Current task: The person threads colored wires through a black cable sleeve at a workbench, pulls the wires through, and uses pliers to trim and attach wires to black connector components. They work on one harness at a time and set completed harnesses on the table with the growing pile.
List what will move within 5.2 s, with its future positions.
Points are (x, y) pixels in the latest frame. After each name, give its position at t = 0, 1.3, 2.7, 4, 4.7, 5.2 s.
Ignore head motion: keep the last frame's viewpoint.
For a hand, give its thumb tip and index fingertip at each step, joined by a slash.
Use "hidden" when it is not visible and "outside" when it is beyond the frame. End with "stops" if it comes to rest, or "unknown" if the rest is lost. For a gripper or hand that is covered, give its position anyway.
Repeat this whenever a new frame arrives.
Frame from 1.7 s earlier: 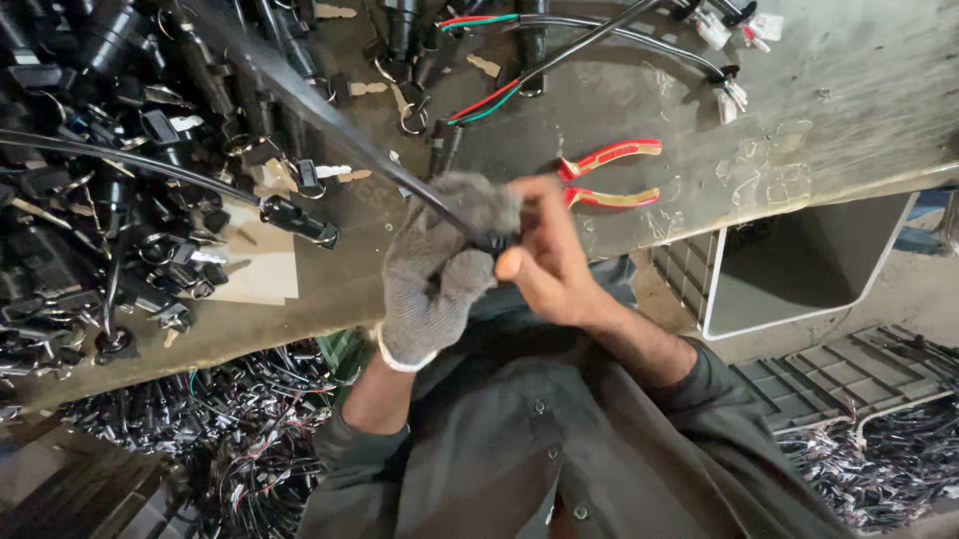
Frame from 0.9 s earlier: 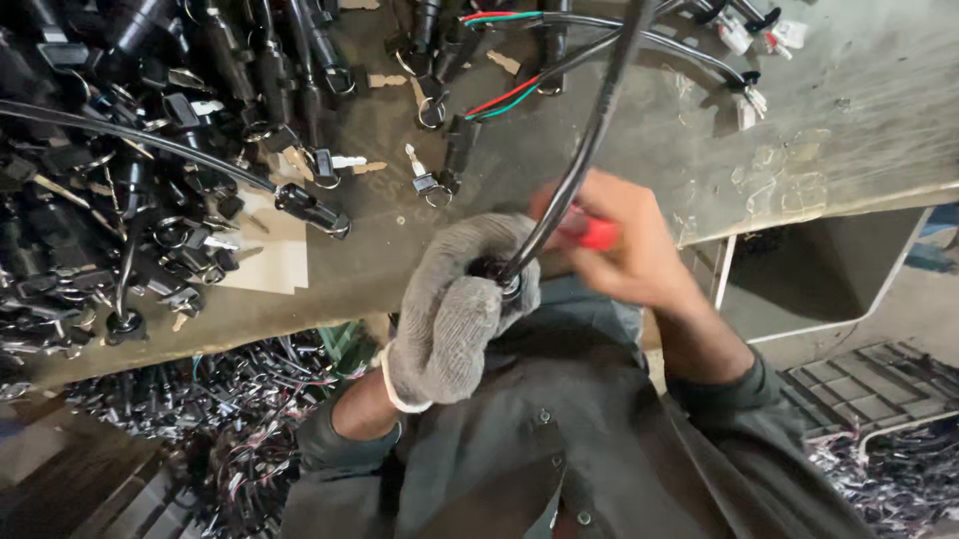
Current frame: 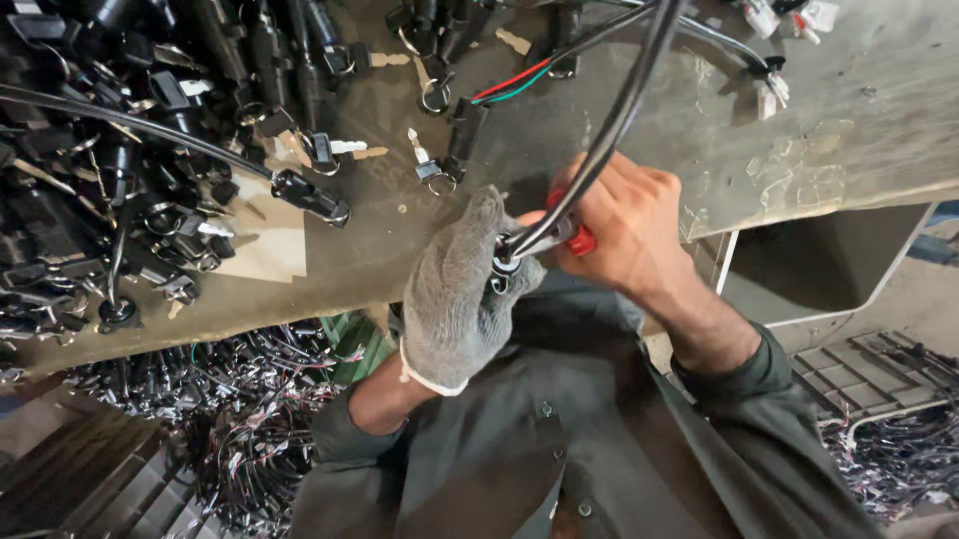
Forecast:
red and yellow pliers: (566, 226) (548, 213) (574, 166) stops
black key switch harness: (557, 213) (549, 171) hidden hidden hidden hidden
black key switch harness: (551, 61) (551, 61) (505, 162) (474, 269) (481, 260) (675, 395)
left hand: (532, 273)/(488, 200) (506, 242)/(457, 168) (473, 235)/(479, 219) (324, 232)/(364, 170) (375, 243)/(397, 230) (647, 397)/(646, 387)
right hand: (540, 219)/(564, 198) (529, 200)/(550, 171) outside/(765, 536) (496, 282)/(512, 269) (496, 273)/(503, 250) outside/(785, 480)

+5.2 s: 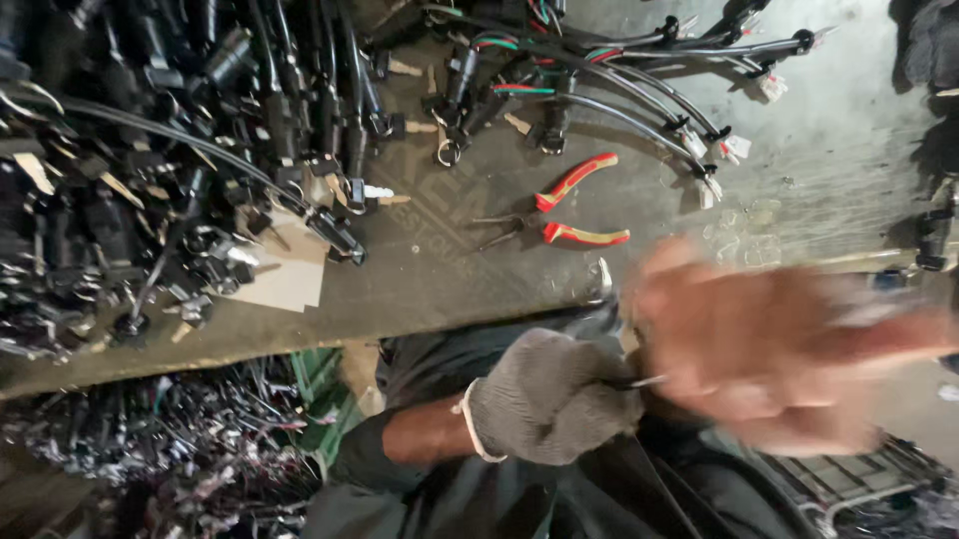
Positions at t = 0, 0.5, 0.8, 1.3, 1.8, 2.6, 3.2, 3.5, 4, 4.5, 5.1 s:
red and yellow pliers: (557, 216) (557, 216) (557, 216) (557, 216) (557, 216) (557, 216) (625, 230) (543, 265) (536, 273) (539, 273) (539, 289)
black key switch harness: (644, 382) (478, 214) (443, 278) (446, 271) (451, 264) (488, 198) (556, 236) (564, 259) (533, 239) (553, 252) (551, 235)
left hand: (623, 411)/(622, 403) (464, 281)/(498, 246) (509, 276)/(495, 245) (518, 286)/(508, 252) (513, 287)/(517, 267) (504, 269)/(508, 230) (498, 290)/(513, 259) (491, 294)/(496, 241) (518, 308)/(477, 233) (525, 316)/(493, 241) (492, 269)/(487, 225)
right hand: (852, 368)/(718, 393) (584, 237)/(582, 180) (534, 275)/(523, 237) (537, 275)/(523, 240) (519, 290)/(496, 268) (531, 251)/(537, 215) (543, 260)/(555, 231) (502, 259)/(531, 234) (523, 278)/(524, 246) (517, 283)/(536, 258) (520, 300)/(533, 260)

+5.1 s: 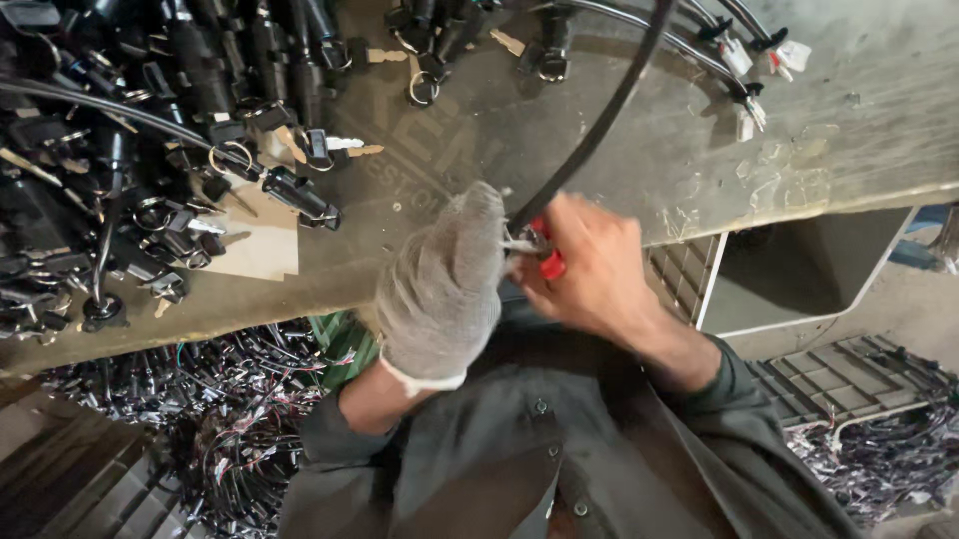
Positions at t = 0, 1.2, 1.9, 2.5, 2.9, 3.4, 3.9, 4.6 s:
red and yellow pliers: (541, 249) (569, 155) stops
black key switch harness: (554, 183) hidden (355, 55) stops
black key switch harness: hidden hidden (600, 173) (443, 298) (577, 393) (503, 172) (429, 222) (416, 223)
left hand: (484, 229)/(471, 182) (295, 193)/(152, 104) (479, 261)/(497, 240) (353, 281)/(398, 241) (595, 382)/(610, 347) (462, 241)/(500, 207) (488, 243)/(454, 188) (502, 236)/(491, 198)
right hand: (521, 258)/(534, 212) (581, 21)/outside (617, 200)/(559, 211) (455, 309)/(473, 293) (713, 465)/(591, 425) (645, 155)/(635, 68) (527, 227)/(525, 172) (510, 236)/(498, 186)

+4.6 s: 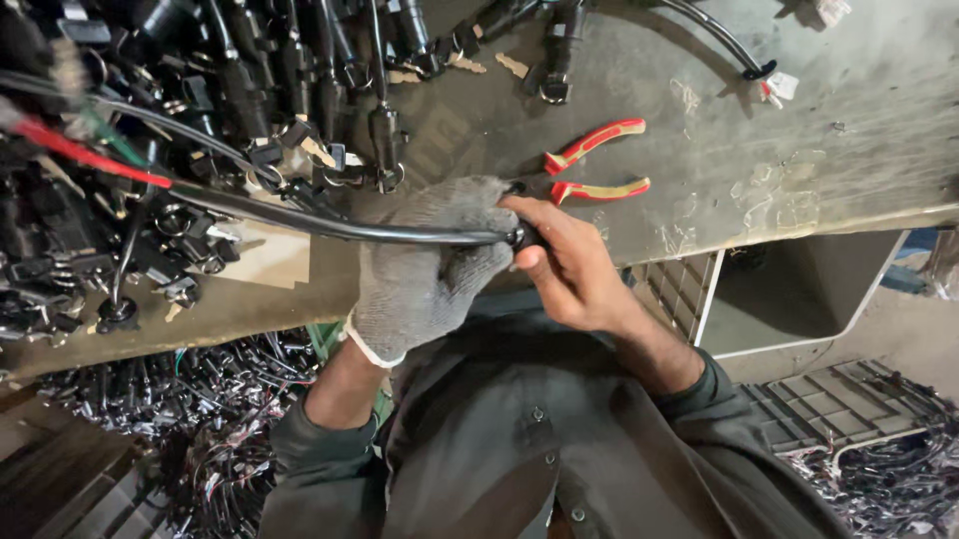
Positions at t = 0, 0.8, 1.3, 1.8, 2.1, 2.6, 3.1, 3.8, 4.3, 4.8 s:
red and yellow pliers: (571, 175) (571, 175) (571, 175) (566, 181) (575, 226) (536, 226) (541, 249) (549, 269) (540, 176) (547, 168)
black key switch harness: (427, 235) (444, 209) (442, 194) (443, 160) (535, 203) (537, 206) (541, 210) (569, 243) (219, 222) (159, 68)
left hand: (508, 249)/(500, 213) (523, 267)/(536, 216) (506, 251)/(511, 249) (450, 227)/(455, 188) (485, 283)/(507, 218) (513, 311)/(476, 207) (508, 281)/(470, 213) (503, 324)/(522, 234) (277, 232)/(164, 159) (486, 206)/(432, 127)
right hand: (515, 250)/(505, 204) (523, 259)/(497, 238) (504, 272)/(479, 220) (536, 213)/(573, 144) (544, 233)/(540, 190) (513, 236)/(532, 205) (530, 254)/(540, 224) (490, 253)/(528, 229) (511, 216)/(536, 141) outside

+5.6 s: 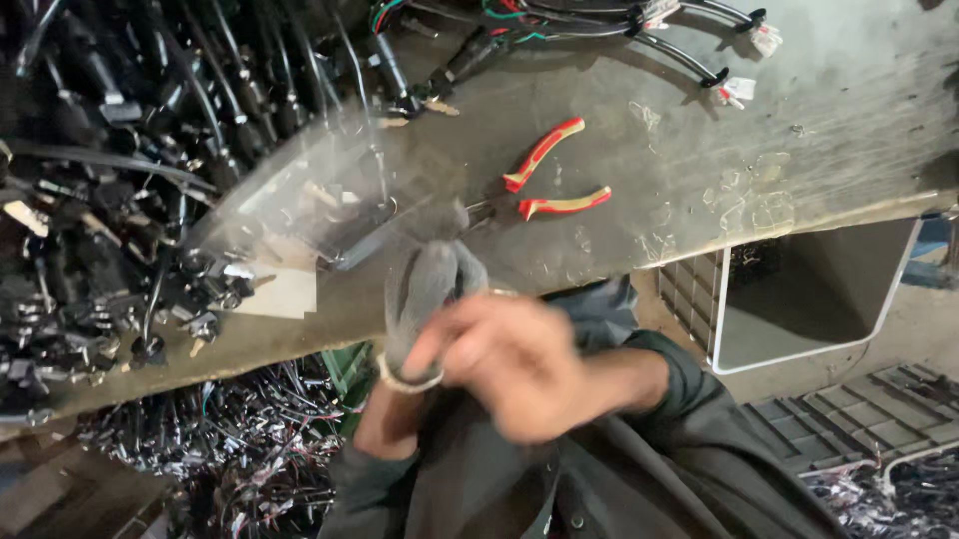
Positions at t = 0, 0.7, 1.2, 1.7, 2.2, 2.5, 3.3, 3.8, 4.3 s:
black key switch harness: (427, 255) (426, 288) (597, 290) (417, 277) (419, 265) (521, 197) (538, 199) (548, 186) (540, 224)
left hand: (452, 261)/(467, 266) (474, 306)/(475, 252) (541, 330)/(539, 300) (478, 268)/(462, 238) (493, 273)/(464, 214) (510, 270)/(487, 225) (522, 273)/(520, 230) (515, 309)/(488, 219) (506, 289)/(483, 233)
right hand: (468, 350)/(451, 336) (512, 317)/(505, 255) (776, 234)/(726, 239) (523, 258)/(505, 224) (509, 264)/(493, 225) (518, 254)/(504, 259) (559, 269)/(555, 225) (551, 247)/(510, 219) (530, 231)/(500, 222)

